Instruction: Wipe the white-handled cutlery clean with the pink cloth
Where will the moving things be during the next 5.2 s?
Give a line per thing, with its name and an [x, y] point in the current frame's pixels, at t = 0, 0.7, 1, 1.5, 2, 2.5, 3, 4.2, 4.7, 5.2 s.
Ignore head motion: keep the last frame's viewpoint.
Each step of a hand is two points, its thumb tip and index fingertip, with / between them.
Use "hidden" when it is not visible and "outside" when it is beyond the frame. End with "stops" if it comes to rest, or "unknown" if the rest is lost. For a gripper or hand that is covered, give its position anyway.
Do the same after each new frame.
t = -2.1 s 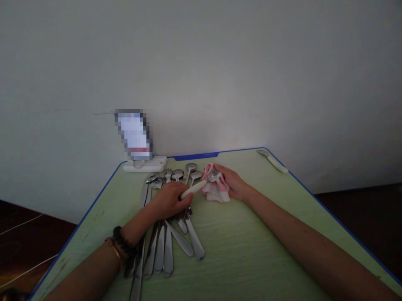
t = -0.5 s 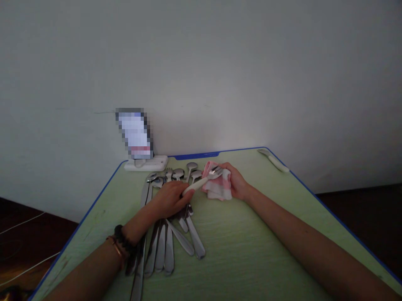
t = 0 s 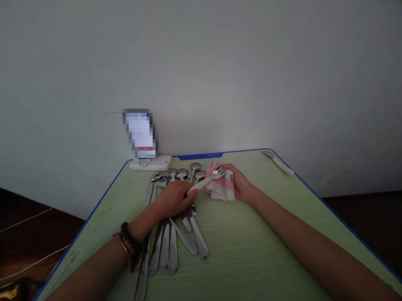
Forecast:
white-handled fork: [205, 181] [201, 137] [202, 141] [205, 140] [202, 138] [202, 134] [209, 137] [199, 149] [188, 133] [196, 134]
pink and white cloth: [220, 182] [210, 138] [206, 139] [218, 136] [207, 136] [203, 127] [208, 141] [209, 135] [187, 124] [203, 124]
left hand: [197, 191]/[189, 199] [192, 147]/[189, 162] [196, 149]/[188, 166] [191, 143]/[182, 164] [195, 144]/[188, 164] [192, 147]/[176, 166] [192, 154]/[183, 180] [194, 161]/[184, 178] [183, 144]/[183, 158] [191, 144]/[187, 163]
right hand: [219, 166]/[215, 170] [223, 117]/[210, 119] [225, 123]/[207, 119] [232, 119]/[216, 114] [222, 122]/[210, 116] [218, 107]/[203, 107] [220, 111]/[217, 120] [226, 101]/[219, 114] [198, 128]/[196, 115] [220, 107]/[206, 105]

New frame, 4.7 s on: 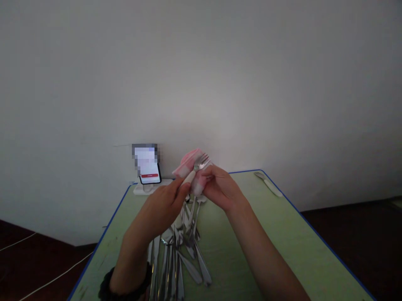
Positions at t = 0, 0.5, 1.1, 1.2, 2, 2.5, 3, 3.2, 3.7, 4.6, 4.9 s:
white-handled fork: [192, 174] [199, 178] [198, 176] [195, 174] [189, 177] [186, 178] [186, 189] [189, 190] [190, 191] [178, 174] [178, 179]
pink and white cloth: [192, 169] [204, 168] [211, 161] [210, 159] [193, 169] [195, 177] [202, 184] [205, 186] [211, 182] [185, 157] [189, 162]
left hand: [189, 185]/[188, 195] [197, 189]/[193, 202] [192, 189]/[186, 202] [189, 185]/[184, 199] [181, 188]/[183, 183] [177, 187]/[179, 179] [191, 193]/[186, 190] [193, 195]/[188, 192] [194, 195]/[188, 194] [181, 175]/[181, 181] [184, 179]/[186, 183]
right hand: [201, 172]/[199, 162] [217, 154]/[206, 154] [232, 151]/[217, 146] [230, 152]/[218, 145] [205, 159]/[201, 157] [201, 169]/[196, 169] [201, 179]/[194, 177] [204, 181]/[197, 180] [209, 184]/[204, 179] [185, 174]/[176, 160] [185, 176]/[174, 170]

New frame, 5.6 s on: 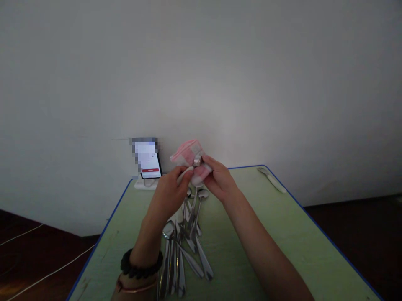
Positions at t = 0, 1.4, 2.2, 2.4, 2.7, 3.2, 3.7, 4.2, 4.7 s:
white-handled fork: [190, 170] [215, 196] [211, 199] [211, 199] [211, 199] [208, 193] [211, 194] [213, 198] [215, 196]
pink and white cloth: [192, 160] [213, 184] [210, 185] [211, 184] stops
left hand: [192, 170]/[193, 174] [213, 204]/[213, 205] [210, 211]/[209, 202] [210, 208]/[207, 197] [206, 207]/[205, 193] [208, 206]/[207, 197] [210, 210]/[212, 200] [213, 214]/[214, 202] [214, 211]/[212, 204]
right hand: [202, 154]/[201, 157] [221, 183]/[216, 184] [217, 183]/[212, 184] [218, 183]/[213, 183] [218, 183]/[213, 181] [227, 182]/[215, 179] [221, 184]/[215, 182] [216, 185]/[212, 185] [220, 182]/[213, 182]

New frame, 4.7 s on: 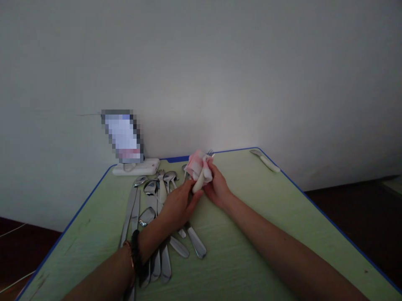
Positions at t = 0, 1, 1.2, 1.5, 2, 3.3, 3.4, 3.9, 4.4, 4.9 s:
left hand: [200, 191]/[199, 185] [199, 189]/[197, 198] [199, 189]/[197, 199] [199, 189]/[196, 203] [200, 188]/[196, 203] [201, 192]/[196, 204] [201, 193]/[196, 203] [198, 192]/[197, 192] [200, 191]/[197, 198] [201, 195]/[197, 202]
right hand: [207, 160]/[200, 161] [199, 166]/[195, 170] [197, 168]/[195, 171] [196, 169]/[193, 174] [202, 168]/[196, 174] [203, 166]/[198, 165] [198, 172]/[197, 169] [201, 165]/[199, 163] [204, 168]/[203, 169] [200, 167]/[201, 167]

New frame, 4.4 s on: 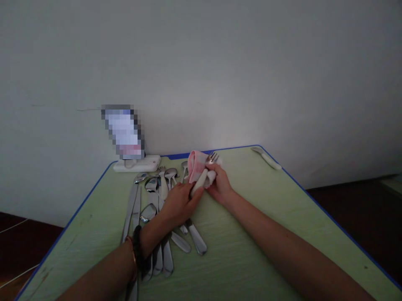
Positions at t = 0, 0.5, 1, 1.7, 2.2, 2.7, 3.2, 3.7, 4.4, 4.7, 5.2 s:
left hand: [201, 188]/[198, 194] [202, 191]/[198, 198] [199, 187]/[198, 189] [200, 187]/[199, 185] [200, 186]/[198, 193] stops
right hand: [206, 165]/[205, 166] [202, 163]/[202, 164] [212, 157]/[204, 159] [207, 164]/[203, 163] [216, 157]/[204, 158] [201, 162]/[199, 163] [203, 163]/[201, 164] [198, 167]/[199, 168] [197, 171]/[197, 168] [199, 172]/[198, 168] [203, 159]/[198, 163]

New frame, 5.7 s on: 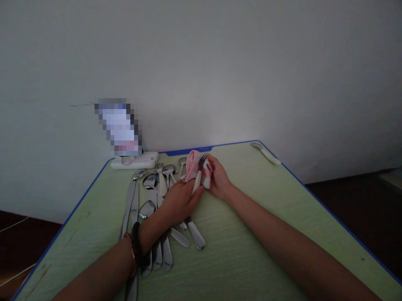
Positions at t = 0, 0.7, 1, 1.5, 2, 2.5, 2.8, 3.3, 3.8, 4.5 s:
left hand: [202, 187]/[200, 188] [202, 187]/[199, 188] [202, 187]/[199, 189] [201, 187]/[199, 190] [202, 188]/[199, 191] [202, 188]/[200, 190] [202, 188]/[199, 191] [202, 188]/[199, 192] [201, 186]/[197, 191] [197, 179]/[197, 177]
right hand: [206, 154]/[199, 158] [204, 155]/[200, 159] [204, 154]/[200, 159] [201, 155]/[196, 160] [203, 153]/[196, 159] [203, 154]/[197, 160] [201, 157]/[197, 160] [200, 165]/[199, 165] [191, 172]/[194, 166] [211, 159]/[203, 158]

